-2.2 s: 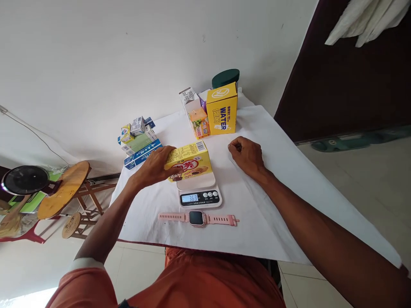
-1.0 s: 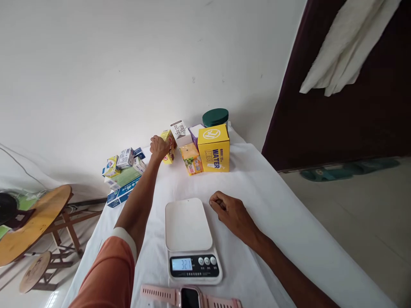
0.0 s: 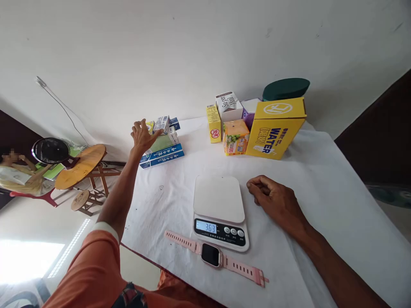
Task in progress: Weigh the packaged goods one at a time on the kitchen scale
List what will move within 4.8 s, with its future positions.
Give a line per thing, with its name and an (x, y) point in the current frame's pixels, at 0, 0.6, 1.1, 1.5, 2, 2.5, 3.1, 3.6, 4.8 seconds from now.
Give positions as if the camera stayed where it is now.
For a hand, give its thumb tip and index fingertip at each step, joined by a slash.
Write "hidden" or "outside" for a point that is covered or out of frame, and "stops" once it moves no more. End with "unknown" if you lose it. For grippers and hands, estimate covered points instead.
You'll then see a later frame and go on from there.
white soap box: (162, 125) (166, 121) (218, 193) (224, 201) (218, 174) (236, 124) (239, 127) stops
yellow and white soap box: (150, 127) (150, 127) (150, 127) (150, 127) (150, 127) (150, 127) (150, 130) (152, 129) (219, 172)
left hand: (161, 132)/(150, 122) (171, 128)/(161, 115) (210, 200)/(214, 179) (226, 218)/(227, 181) (219, 177)/(210, 163) (246, 114)/(229, 113) (161, 136)/(151, 127) (154, 135)/(146, 131) (217, 177)/(211, 167)

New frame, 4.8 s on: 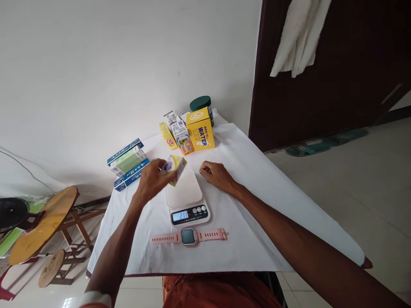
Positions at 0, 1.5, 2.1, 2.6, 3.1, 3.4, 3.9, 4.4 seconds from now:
yellow and white soap box: (175, 168) (179, 125) stops
green toothpaste box: (128, 162) (133, 161) (130, 160) (185, 181) (184, 174) (196, 144) (203, 153) (204, 158)
left hand: (173, 172)/(169, 166) (135, 163)/(128, 158) (135, 170)/(127, 158) (184, 195)/(179, 177) (180, 185)/(178, 172) (190, 154)/(189, 141) (197, 162)/(198, 149) (133, 173)/(132, 166)
right hand: (201, 170)/(203, 174) (199, 173)/(202, 177) (200, 172)/(202, 176) (202, 172)/(202, 175) (208, 164)/(208, 166) (206, 170)/(204, 173) (209, 172)/(206, 174) (207, 174)/(204, 173)

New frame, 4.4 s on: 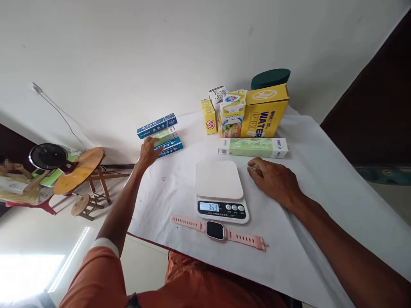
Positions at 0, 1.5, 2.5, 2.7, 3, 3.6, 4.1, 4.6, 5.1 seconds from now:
blue toothpaste box: (157, 126) (217, 173) (250, 131) (251, 132) (251, 136) stops
blue toothpaste box: (166, 148) (166, 148) (166, 148) (166, 148) (166, 148) (163, 148) (167, 153) (177, 156) (231, 179)
left hand: (161, 147)/(161, 139) (202, 181)/(202, 164) (251, 138)/(247, 126) (252, 137)/(248, 127) (211, 146)/(208, 135) (164, 159)/(159, 147) (166, 160)/(161, 151) (172, 168)/(165, 156) (211, 191)/(208, 167)
right hand: (251, 169)/(246, 167) (257, 162)/(252, 166) (266, 197)/(261, 182) (269, 196)/(262, 190) (260, 184)/(265, 193) (253, 178)/(254, 186) (254, 179)/(254, 185) (255, 177)/(254, 184) (267, 171)/(263, 172)

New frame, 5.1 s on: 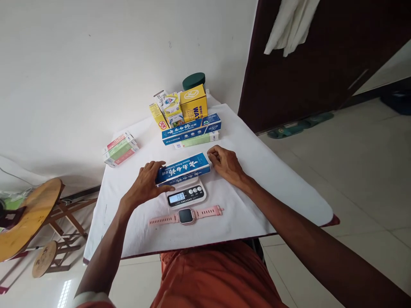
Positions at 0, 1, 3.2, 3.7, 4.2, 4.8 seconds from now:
blue toothpaste box: (182, 170) (192, 118) (188, 124) stops
green toothpaste box: (120, 151) hidden (172, 166) (173, 169) (177, 163) (186, 110)
left hand: (174, 186)/(167, 166) (182, 126)/(177, 115) (167, 179)/(160, 165) (168, 181)/(160, 160) (171, 173)/(166, 159) (184, 122)/(174, 105)

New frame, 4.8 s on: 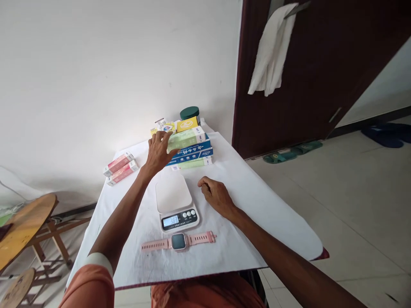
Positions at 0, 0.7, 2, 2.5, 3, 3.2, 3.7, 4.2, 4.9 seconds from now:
pink toothpaste box: (122, 173) (122, 173) (172, 191) (171, 191) (175, 127) (175, 127) (178, 129) stops
left hand: (180, 148)/(172, 133) (128, 180)/(121, 174) (171, 201)/(167, 188) (166, 202)/(165, 189) (170, 135)/(167, 125) (175, 135)/(171, 124) (143, 166)/(134, 149) (123, 172)/(112, 165) (126, 172)/(121, 166)

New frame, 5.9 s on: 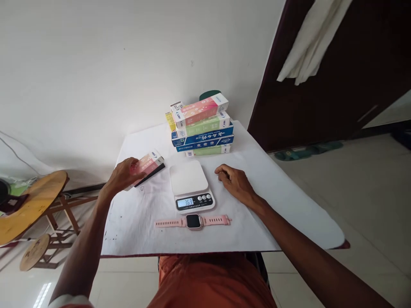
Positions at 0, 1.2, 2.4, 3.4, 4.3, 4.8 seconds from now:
pink toothpaste box: (143, 167) (219, 146) (232, 159) stops
black and white box: (150, 175) (150, 175) (148, 169) (193, 174) (228, 147) (228, 147)
left hand: (146, 173)/(141, 164) (212, 155)/(211, 141) (145, 176)/(141, 171) (186, 180)/(188, 172) (203, 160)/(203, 150) (197, 121)/(189, 101)

